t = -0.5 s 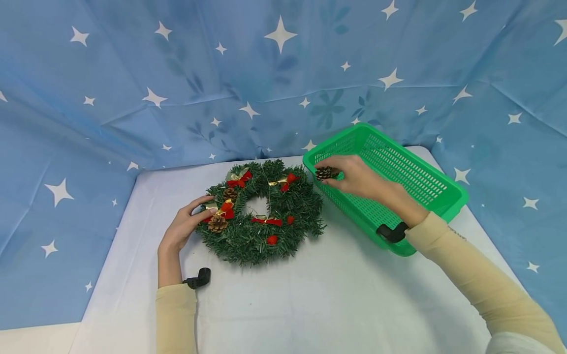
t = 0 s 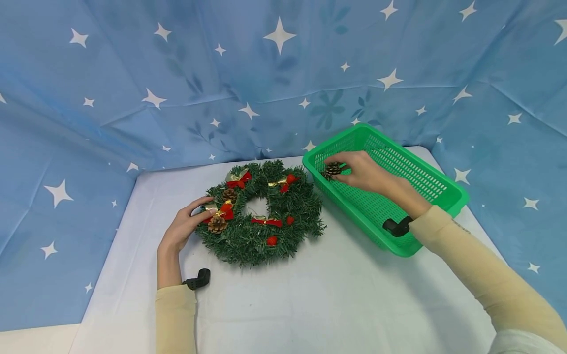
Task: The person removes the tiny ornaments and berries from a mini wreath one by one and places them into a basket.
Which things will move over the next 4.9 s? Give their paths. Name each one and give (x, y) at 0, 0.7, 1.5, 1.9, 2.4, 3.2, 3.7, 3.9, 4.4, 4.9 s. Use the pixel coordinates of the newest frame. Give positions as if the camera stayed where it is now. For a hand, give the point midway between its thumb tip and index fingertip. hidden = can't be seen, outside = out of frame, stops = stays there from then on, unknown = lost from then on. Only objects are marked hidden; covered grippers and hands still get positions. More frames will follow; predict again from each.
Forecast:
small brown pine cone: (332, 171) (336, 176) (336, 179) (335, 181) stops
right hand: (333, 171) (339, 178) (338, 182) (336, 181) (336, 170) (320, 160) (301, 161) (296, 162) (281, 168) (267, 177)

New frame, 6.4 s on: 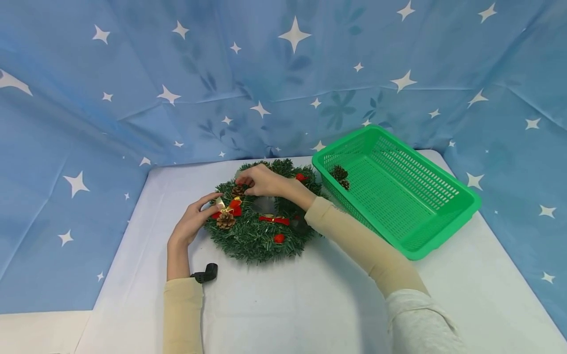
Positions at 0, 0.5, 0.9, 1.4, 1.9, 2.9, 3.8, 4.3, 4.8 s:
small brown pine cone: (239, 191) (240, 188) (240, 189) (240, 187) (244, 179) (246, 178) (251, 172) (260, 169) (265, 165)
right hand: (244, 190) (239, 192) (239, 194) (240, 190) (244, 184) (247, 180) (252, 173) (258, 173) (264, 169)

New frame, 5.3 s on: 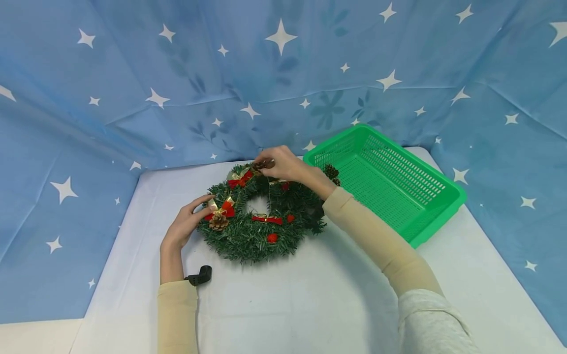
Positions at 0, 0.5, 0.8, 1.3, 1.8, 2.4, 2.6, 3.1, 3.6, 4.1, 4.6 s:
small brown pine cone: (263, 164) (270, 162) (274, 162) (282, 160) (289, 158) (299, 155) (302, 154) (314, 154) (323, 155) (332, 156) (341, 160)
right hand: (262, 167) (270, 165) (274, 162) (282, 162) (290, 159) (299, 156) (303, 155) (316, 155) (325, 156) (333, 158) (342, 162)

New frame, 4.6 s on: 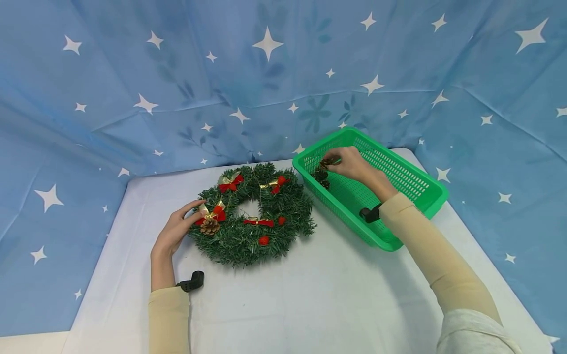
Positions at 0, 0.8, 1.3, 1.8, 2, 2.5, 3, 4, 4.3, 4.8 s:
small brown pine cone: (330, 161) (335, 169) (334, 174) (333, 180) (332, 184) stops
right hand: (330, 163) (337, 173) (338, 177) (339, 178) (339, 178) (337, 175) (335, 170) (323, 168) (317, 168) (306, 170)

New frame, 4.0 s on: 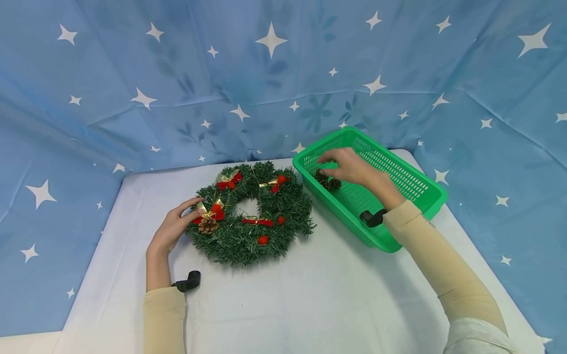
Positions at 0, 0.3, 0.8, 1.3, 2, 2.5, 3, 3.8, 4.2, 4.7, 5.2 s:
right hand: (323, 168) (318, 168) (307, 169) (295, 172) (283, 180) (274, 185) (263, 190) (252, 200) (247, 205) (240, 207) (231, 212)

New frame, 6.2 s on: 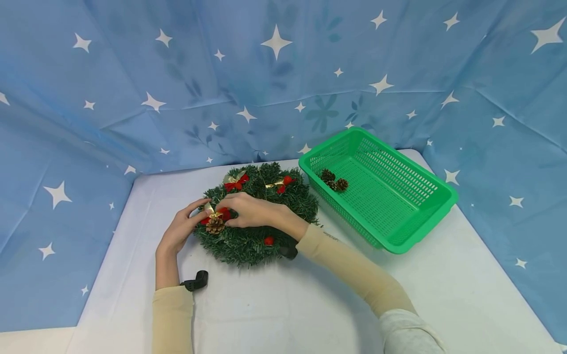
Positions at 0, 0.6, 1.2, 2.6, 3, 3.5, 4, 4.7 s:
light brown pine cone: (214, 225) (214, 225) (214, 225) (215, 224) (216, 224) (216, 223) (219, 220) (232, 210)
right hand: (223, 219) (221, 214) (221, 214) (217, 223) (215, 229) (216, 227) (218, 222) (232, 213)

